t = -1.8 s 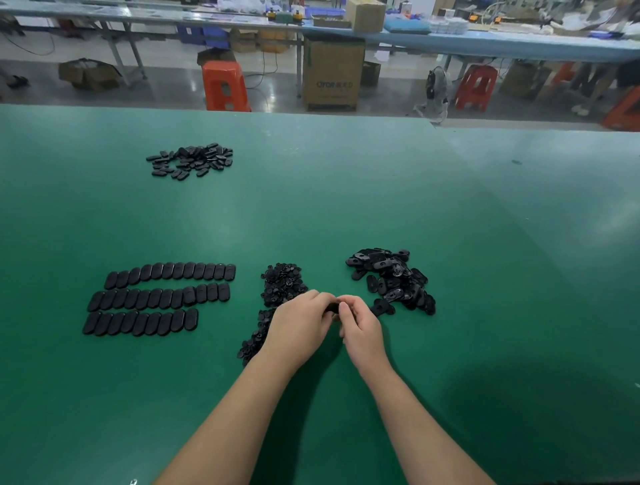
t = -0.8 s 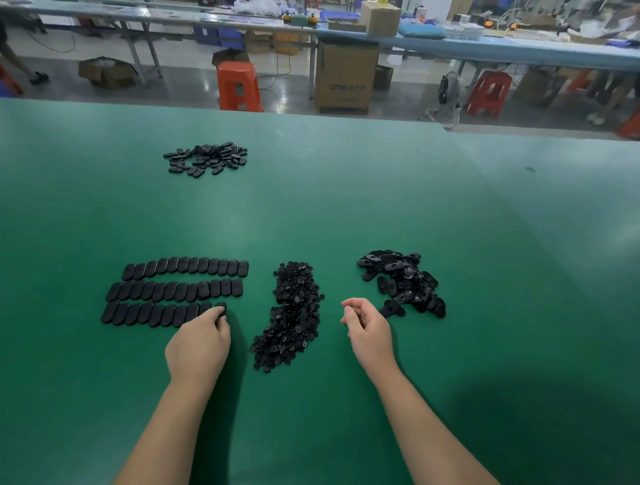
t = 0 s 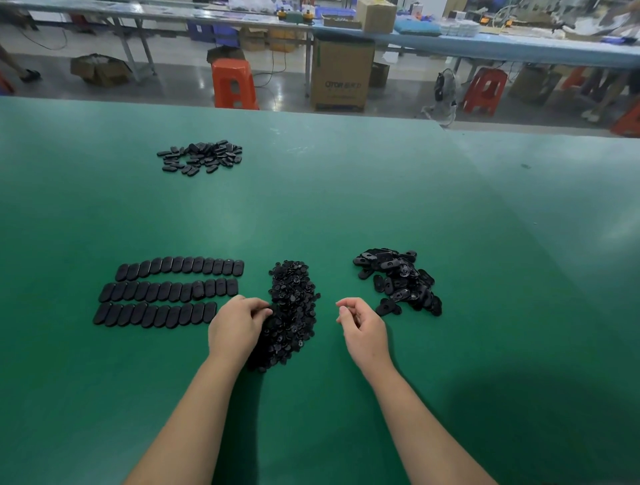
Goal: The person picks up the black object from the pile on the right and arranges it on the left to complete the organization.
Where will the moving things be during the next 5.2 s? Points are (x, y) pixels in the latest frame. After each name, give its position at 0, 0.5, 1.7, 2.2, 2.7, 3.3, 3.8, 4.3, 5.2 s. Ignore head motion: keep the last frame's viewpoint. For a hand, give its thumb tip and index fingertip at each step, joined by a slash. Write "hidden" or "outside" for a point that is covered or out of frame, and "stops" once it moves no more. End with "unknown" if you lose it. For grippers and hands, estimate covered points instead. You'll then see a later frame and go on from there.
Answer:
black oval plastic piece: (384, 309) (384, 309) (384, 309) (381, 310) (344, 307) (345, 305) (349, 308) stops
left hand: (268, 305)/(269, 305) (266, 311)/(271, 306) (258, 306)/(263, 304) (256, 305)/(262, 304) (258, 308)/(265, 303) (321, 305)/(326, 304) (338, 306)/(342, 306) (343, 309)/(337, 308) (344, 308)/(341, 310)
right hand: (342, 309)/(335, 308) (342, 309)/(334, 310) (397, 311)/(397, 300) (384, 312)/(387, 307) (352, 313)/(348, 299) (350, 313)/(346, 307) (348, 316)/(340, 305) (349, 312)/(340, 304) (351, 311)/(344, 306)

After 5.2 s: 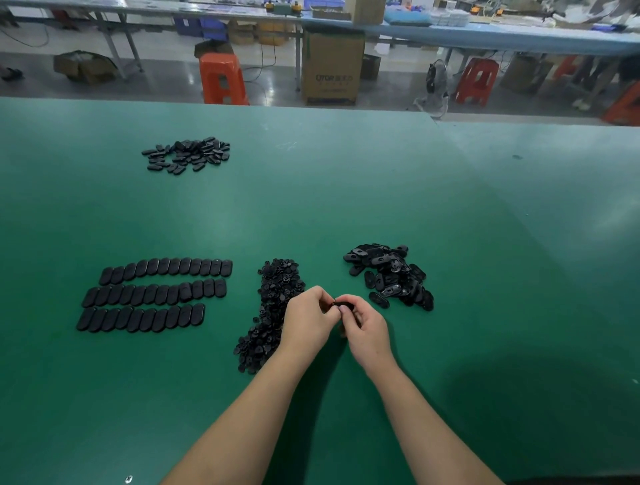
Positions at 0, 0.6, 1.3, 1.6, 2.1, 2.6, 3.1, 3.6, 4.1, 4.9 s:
black oval plastic piece: (342, 305) (340, 305) (223, 307) (212, 308) stops
black oval plastic piece: (379, 299) (379, 299) (379, 299) (379, 299) (379, 299) (379, 299) (379, 299) (379, 299) (376, 298) (347, 304)
left hand: (334, 306)/(331, 307) (332, 303)/(334, 294) (219, 315)/(218, 307) (205, 315)/(208, 312) (253, 312)/(256, 311) (248, 306)/(248, 310) (260, 304)/(261, 305) (251, 300)/(251, 301) stops
right hand: (342, 309)/(334, 303) (343, 306)/(337, 300) (343, 308)/(334, 305) (343, 308)/(334, 306) (342, 309)/(334, 306) (342, 309)/(334, 308) (341, 311)/(332, 310) (339, 312)/(331, 310) (381, 312)/(385, 298) (354, 302)/(352, 296)

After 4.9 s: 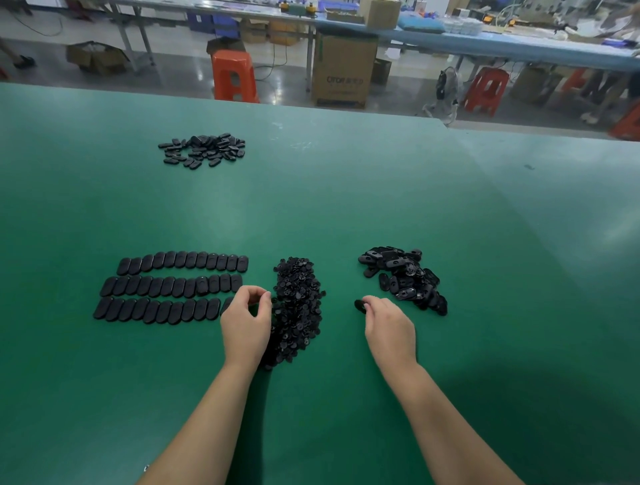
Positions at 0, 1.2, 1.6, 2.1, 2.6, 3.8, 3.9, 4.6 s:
black oval plastic piece: (362, 305) (354, 305) (352, 303) (352, 306) (350, 307) (359, 308) (358, 307) (329, 294)
left hand: (267, 295)/(269, 299) (313, 289)/(320, 284) (342, 302)/(344, 297) (341, 305)/(346, 306) (348, 307)/(342, 295) (349, 307)/(350, 308) (348, 307)/(352, 306) (323, 298)/(322, 289)
right hand: (369, 304)/(367, 297) (355, 312)/(352, 299) (353, 311)/(351, 300) (354, 313)/(349, 300) (357, 315)/(351, 306) (359, 310)/(356, 306) (359, 310)/(356, 306) (360, 308)/(357, 298)

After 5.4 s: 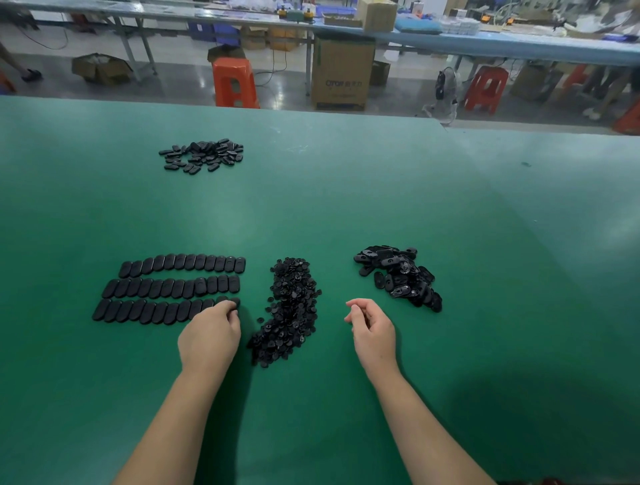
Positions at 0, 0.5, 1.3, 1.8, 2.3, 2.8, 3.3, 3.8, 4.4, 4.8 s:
black oval plastic piece: (388, 283) (388, 283) hidden hidden (373, 297) (335, 310) (330, 309) (335, 307) (335, 304) (343, 305)
black oval plastic piece: (379, 281) (379, 281) (375, 282) (358, 296) stops
left hand: (226, 308)/(232, 303) (258, 317)/(261, 315) (262, 300)/(263, 305) (263, 300)/(264, 305) (264, 303)/(267, 291) (269, 301)/(271, 301) (272, 298)/(278, 295) (325, 309)/(331, 311) (334, 305)/(329, 298) (338, 308)/(340, 305)
right hand: (356, 309)/(347, 307) (355, 309)/(346, 308) (356, 295)/(360, 283) (363, 307)/(362, 298) (373, 299)/(371, 291) (343, 311)/(340, 298) (340, 312)/(337, 308) (338, 313)/(332, 308) (343, 312)/(338, 308) (345, 310)/(342, 309)

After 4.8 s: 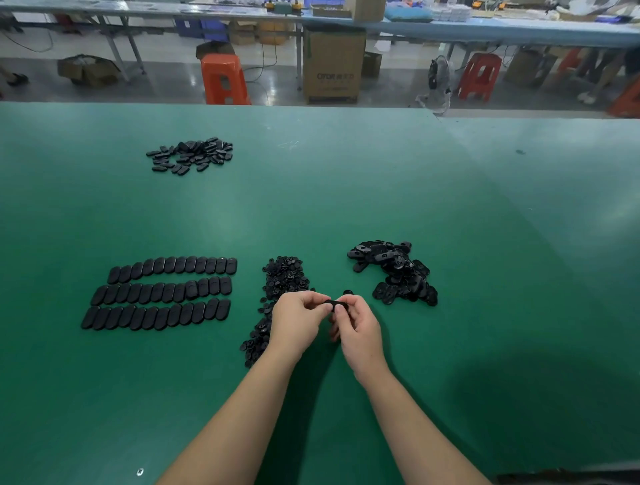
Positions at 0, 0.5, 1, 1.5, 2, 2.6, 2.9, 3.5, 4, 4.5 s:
black oval plastic piece: (336, 304) (335, 307) (338, 305) (331, 309) (172, 348) (163, 354) stops
black oval plastic piece: (348, 293) (348, 293) (348, 293) (348, 293) (348, 293) (348, 302) (346, 300) (345, 299) (325, 314) (325, 311)
left hand: (331, 306)/(333, 304) (327, 308)/(328, 310) (329, 307)/(329, 311) (328, 309)/(327, 302) (172, 346)/(159, 351) (236, 342)/(237, 334) (240, 345)/(240, 343) (235, 343)/(236, 342) (233, 346)/(239, 331) (307, 316)/(308, 307)
right hand: (338, 309)/(335, 308) (336, 310)/(328, 306) (337, 309)/(331, 305) (337, 307)/(328, 305) (331, 311)/(322, 310) (344, 304)/(338, 295) (351, 303)/(355, 295) (346, 300)/(342, 300) (326, 318)/(328, 296) (334, 315)/(327, 308)

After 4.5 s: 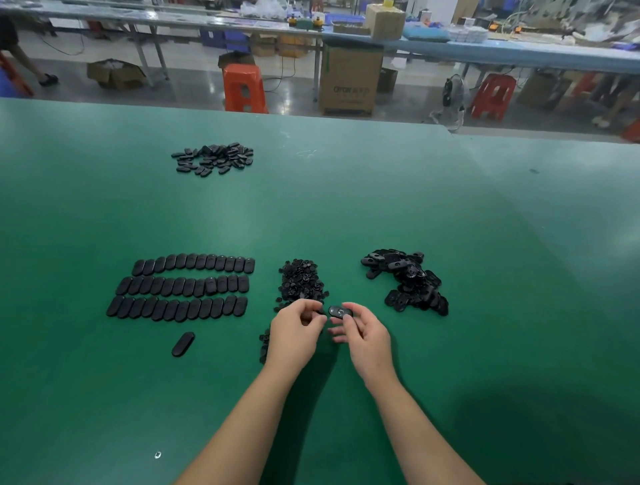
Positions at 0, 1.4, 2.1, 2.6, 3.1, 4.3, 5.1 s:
black oval plastic piece: (183, 344) (183, 344) (183, 344) (183, 344) (183, 344) (183, 344) (156, 337)
black oval plastic piece: (339, 313) (341, 313) (343, 312) (341, 308) (347, 311) (321, 311) (169, 338)
left hand: (322, 316)/(324, 308) (334, 314)/(337, 314) (334, 311)/(335, 312) (342, 311)/(337, 312) (338, 313)/(345, 311) (318, 325)/(318, 315) (177, 362)/(170, 344)

